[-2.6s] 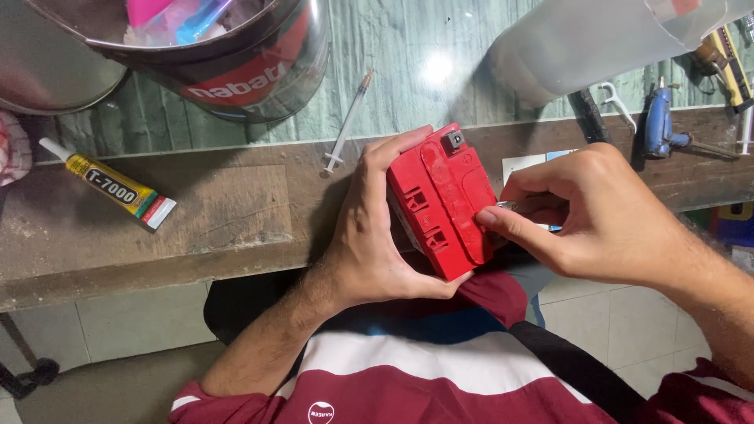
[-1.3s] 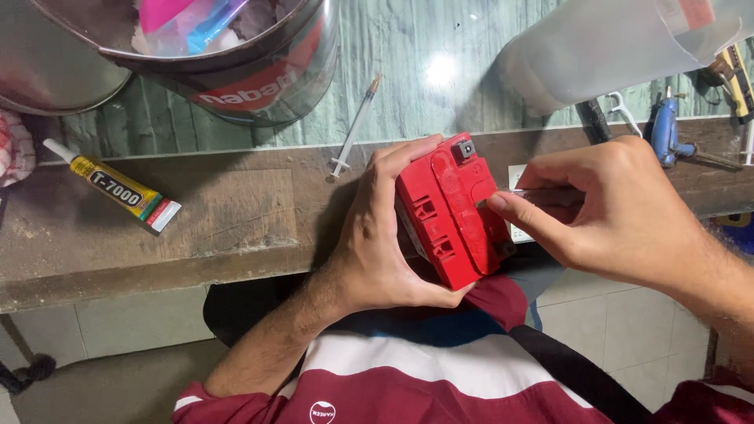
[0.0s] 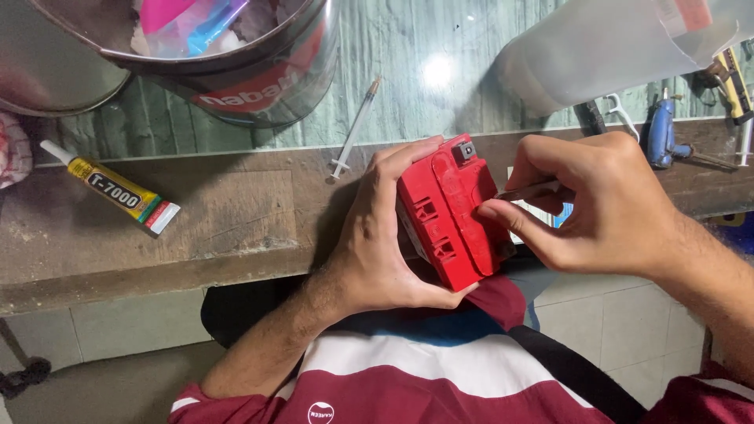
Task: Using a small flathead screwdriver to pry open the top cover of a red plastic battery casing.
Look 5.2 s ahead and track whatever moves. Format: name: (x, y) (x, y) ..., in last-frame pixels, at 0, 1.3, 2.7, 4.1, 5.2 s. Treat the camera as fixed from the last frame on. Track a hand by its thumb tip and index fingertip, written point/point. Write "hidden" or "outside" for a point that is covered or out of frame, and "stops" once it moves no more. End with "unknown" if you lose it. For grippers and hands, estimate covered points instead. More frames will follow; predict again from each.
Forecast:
red plastic battery: (454, 212) (452, 214) (452, 214) (451, 214) (437, 213)
small metal flat-blade tool: (533, 190) (527, 180) (530, 158) (515, 153) (547, 147)
left hand: (471, 290)/(432, 144) (473, 288)/(426, 147) (472, 289)/(427, 146) (468, 288)/(424, 144) (462, 304)/(415, 150)
right hand: (482, 209)/(529, 207) (469, 187)/(526, 197) (492, 164)/(555, 173) (464, 168)/(514, 161) (504, 149)/(552, 149)

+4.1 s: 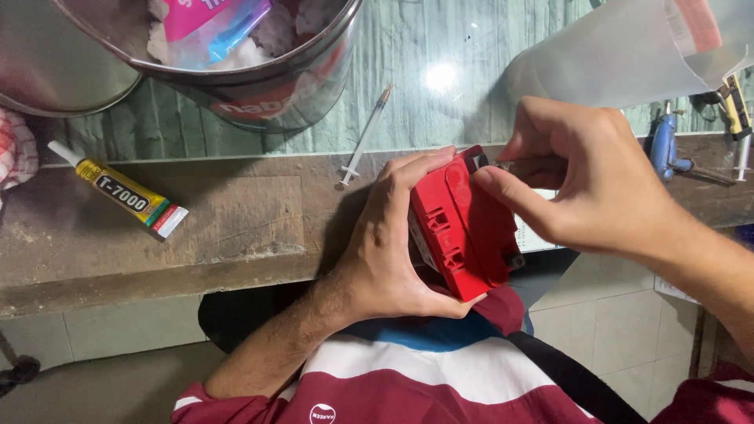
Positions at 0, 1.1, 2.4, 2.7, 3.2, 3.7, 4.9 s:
red plastic battery: (465, 224) (455, 223) (447, 223) stops
small metal flat-blade tool: (530, 165) (561, 160) (568, 173) (568, 168) (576, 199) (568, 208) (553, 218)
left hand: (479, 297)/(442, 154) (476, 314)/(436, 162) (434, 281)/(428, 179) (440, 283)/(435, 175) (439, 279)/(437, 176) (440, 278)/(436, 176) (430, 272)/(437, 178)
right hand: (479, 178)/(529, 173) (518, 160)/(566, 162) (518, 187)/(571, 189) (522, 182)/(593, 177) (528, 203)/(582, 216) (523, 204)/(546, 237) (523, 213)/(539, 234)

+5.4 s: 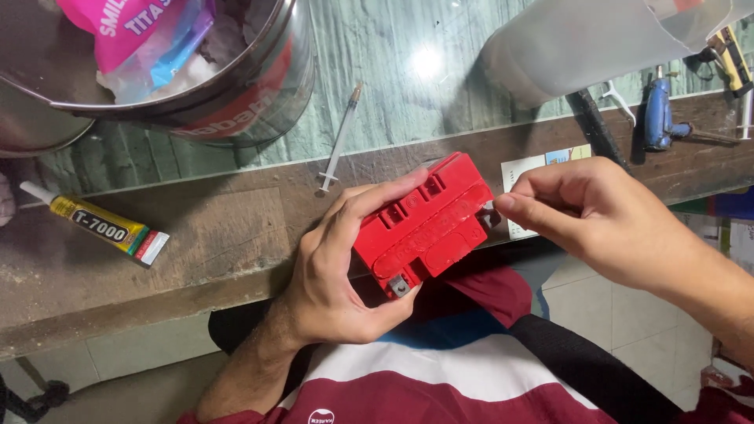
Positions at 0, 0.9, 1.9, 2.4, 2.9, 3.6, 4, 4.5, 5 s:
red plastic battery: (423, 224) (422, 225) (423, 227) (439, 219) (439, 202) stops
small metal flat-blade tool: (542, 205) (546, 163) (500, 179) (556, 176) (557, 195) (541, 199) (551, 209) (530, 209) (552, 212)
left hand: (410, 276)/(405, 184) (411, 282)/(400, 188) (413, 285)/(400, 186) (418, 272)/(383, 175) (454, 274)/(369, 157) (474, 261)/(371, 157) stops
right hand: (496, 201)/(547, 239) (502, 170)/(535, 197) (497, 179)/(523, 203) (527, 186)/(545, 196) (517, 207)/(541, 226) (503, 211)/(571, 228) (514, 218)/(554, 243) (509, 215)/(547, 249) (513, 220)/(564, 245)

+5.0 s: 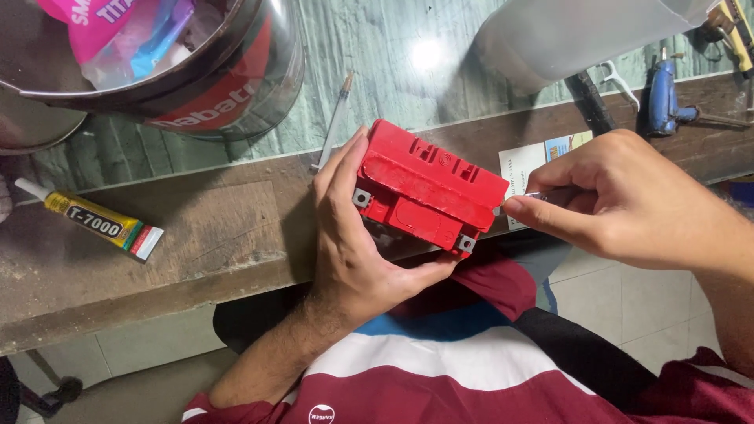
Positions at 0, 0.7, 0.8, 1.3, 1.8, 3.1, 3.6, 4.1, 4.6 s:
red plastic battery: (429, 188) (427, 188) (428, 189) (428, 189) (427, 188) (431, 185) (431, 185) (432, 182) (441, 200)
small metal flat-blade tool: (548, 198) (505, 212) (506, 213) (551, 212) (550, 218) (505, 220) (537, 232) (495, 227) (554, 225)
left hand: (466, 248)/(355, 145) (468, 246)/(355, 144) (470, 250)/(355, 145) (464, 245)/(355, 145) (466, 244)/(355, 146) (464, 243)/(358, 142) (466, 242)/(359, 143) (467, 234)/(358, 143) (459, 241)/(362, 179)
right hand: (507, 208)/(561, 233) (505, 208)/(560, 232) (505, 208)/(565, 234) (507, 215)/(576, 247) (504, 218)/(564, 252) (505, 219)/(553, 239) (508, 225)/(560, 262) (507, 221)/(540, 257) (524, 216)/(545, 262)

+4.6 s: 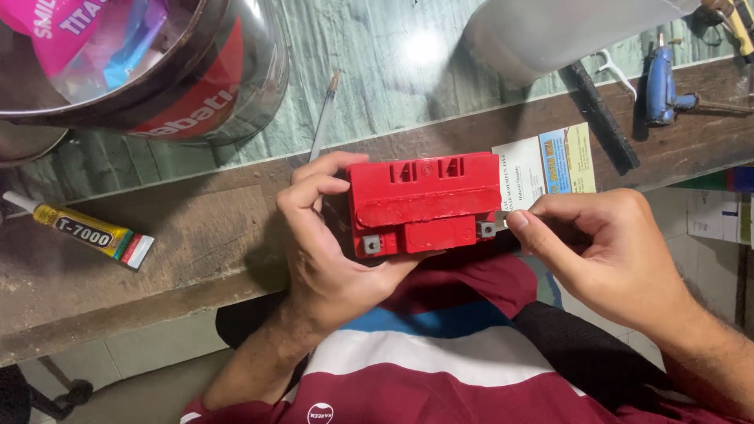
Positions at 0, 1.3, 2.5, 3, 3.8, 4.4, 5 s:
small metal flat-blade tool: (544, 225) (548, 215) (493, 240) (484, 244) (500, 243) (499, 245) (514, 262)
left hand: (445, 246)/(341, 187) (448, 257)/(371, 200) (436, 260)/(377, 203) stops
right hand: (514, 216)/(537, 262) (516, 205)/(544, 251) (505, 238)/(495, 227) (507, 247)/(507, 256) (507, 258)/(530, 275) (492, 257)/(500, 263) (508, 288)/(498, 257)

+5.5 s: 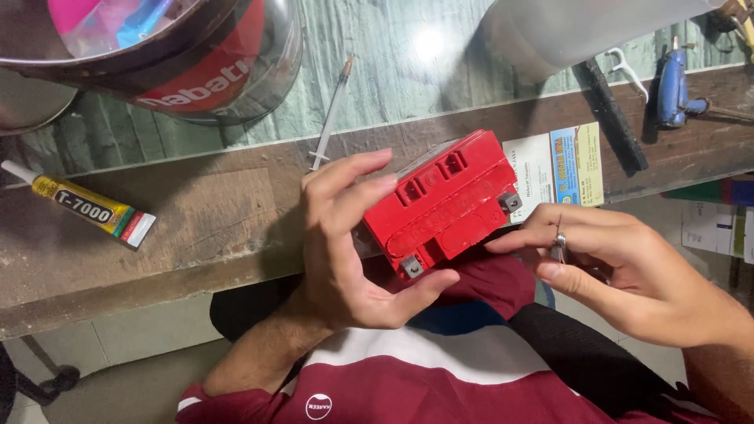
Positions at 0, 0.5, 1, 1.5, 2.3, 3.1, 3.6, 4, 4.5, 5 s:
red plastic battery: (442, 204) (465, 203) (440, 207) stops
small metal flat-blade tool: (562, 249) (538, 262) (528, 229) (507, 223) (506, 224) (502, 225) (490, 232) (499, 229) stops
left hand: (455, 276)/(386, 181) (521, 246)/(493, 262) (431, 268)/(392, 188) (458, 296)/(397, 180) (448, 270)/(402, 177) (441, 263)/(401, 178) (442, 260)/(401, 175) stops
right hand: (538, 267)/(489, 252) (542, 265)/(527, 261) (514, 228)/(507, 214) (503, 223)/(530, 241) (504, 223)/(515, 234) (501, 228)/(520, 243) (491, 233)/(509, 245) (502, 233)/(521, 248) (507, 226)/(531, 247) (500, 229)/(516, 243)

